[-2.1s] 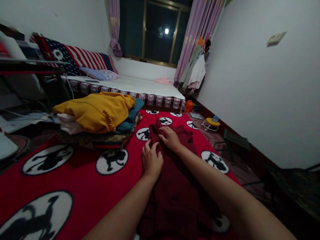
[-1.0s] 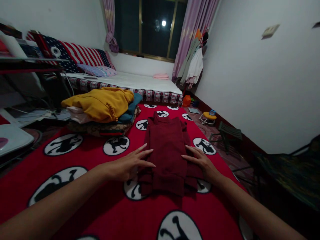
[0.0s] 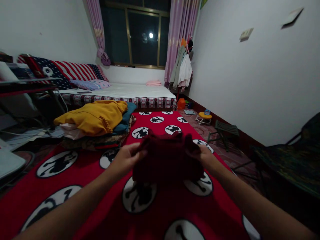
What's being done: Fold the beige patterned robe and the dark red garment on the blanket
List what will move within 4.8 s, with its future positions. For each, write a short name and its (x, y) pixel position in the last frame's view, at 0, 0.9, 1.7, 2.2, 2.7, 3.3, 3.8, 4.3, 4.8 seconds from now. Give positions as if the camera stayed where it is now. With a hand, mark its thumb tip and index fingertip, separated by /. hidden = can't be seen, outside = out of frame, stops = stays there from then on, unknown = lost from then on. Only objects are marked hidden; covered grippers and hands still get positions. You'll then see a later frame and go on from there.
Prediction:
dark red zip-neck sweater: (166, 159) (168, 150) (166, 152) (165, 147) (166, 150) (163, 151) (162, 150) (166, 144) (163, 150)
left hand: (149, 152)/(150, 153) (153, 156)/(156, 153) (141, 164)/(148, 165) (165, 153)/(165, 142) (165, 141)/(163, 134) (152, 135)/(152, 130) (151, 141)/(148, 132) (153, 135)/(151, 127) (139, 165)/(149, 148)
right hand: (184, 152)/(183, 153) (196, 146)/(196, 148) (201, 165)/(201, 168) (162, 151)/(164, 142) (168, 140)/(170, 133) (175, 133)/(181, 131) (176, 140)/(180, 138) (179, 133)/(179, 130) (192, 165)/(182, 158)

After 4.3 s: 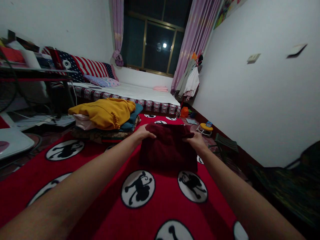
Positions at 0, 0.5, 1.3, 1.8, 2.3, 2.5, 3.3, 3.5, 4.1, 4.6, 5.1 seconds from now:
dark red zip-neck sweater: (167, 147) (165, 152) (165, 152) (164, 152) (167, 150) (168, 149) (175, 124) (165, 131) (158, 140) (165, 155) (167, 155)
left hand: (157, 136)/(156, 128) (140, 162)/(152, 148) (151, 158)/(154, 158) (148, 153)/(143, 160) (164, 139)/(165, 133) (166, 144)/(164, 138) (171, 115)/(165, 116) (161, 137)/(162, 140) (139, 146)/(148, 141) (157, 158)/(157, 159) (168, 161)/(166, 149)
right hand: (182, 138)/(182, 135) (190, 171)/(181, 163) (181, 159)/(181, 154) (177, 159)/(175, 160) (156, 171)/(157, 155) (157, 170)/(157, 155) (153, 182)/(153, 186) (164, 166)/(163, 172) (173, 158)/(169, 145) (183, 150)/(185, 147) (184, 147)/(181, 144)

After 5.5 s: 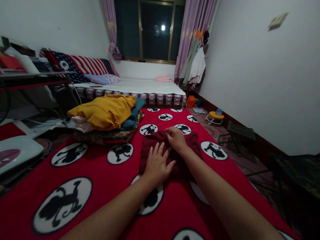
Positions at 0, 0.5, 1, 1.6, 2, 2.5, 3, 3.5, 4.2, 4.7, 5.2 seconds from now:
dark red zip-neck sweater: (171, 155) (170, 154) (169, 155) (174, 154) (173, 153) (171, 154) (172, 154) (172, 148) (190, 113) (179, 115) (181, 115)
left hand: (174, 161)/(171, 148) (174, 161)/(165, 145) (157, 149)/(153, 140) (172, 146)/(172, 136) (161, 149)/(156, 139) (147, 157)/(144, 145) (150, 151)/(149, 149) (184, 180)/(191, 165) (159, 157)/(166, 159) stops
right hand: (166, 133)/(163, 131) (162, 132)/(162, 129) (158, 133)/(156, 129) (181, 146)/(180, 137) (190, 154)/(192, 145) (197, 156)/(199, 150) (192, 155)/(195, 154) (166, 153)/(173, 150) (193, 110)/(194, 114) (172, 119)/(178, 114) (166, 119)/(164, 113)

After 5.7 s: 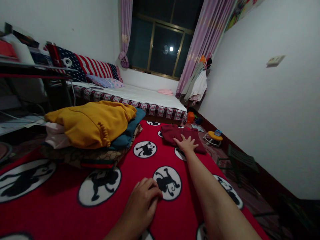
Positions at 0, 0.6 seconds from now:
right hand: (175, 137)/(183, 135) (174, 158)/(182, 152)

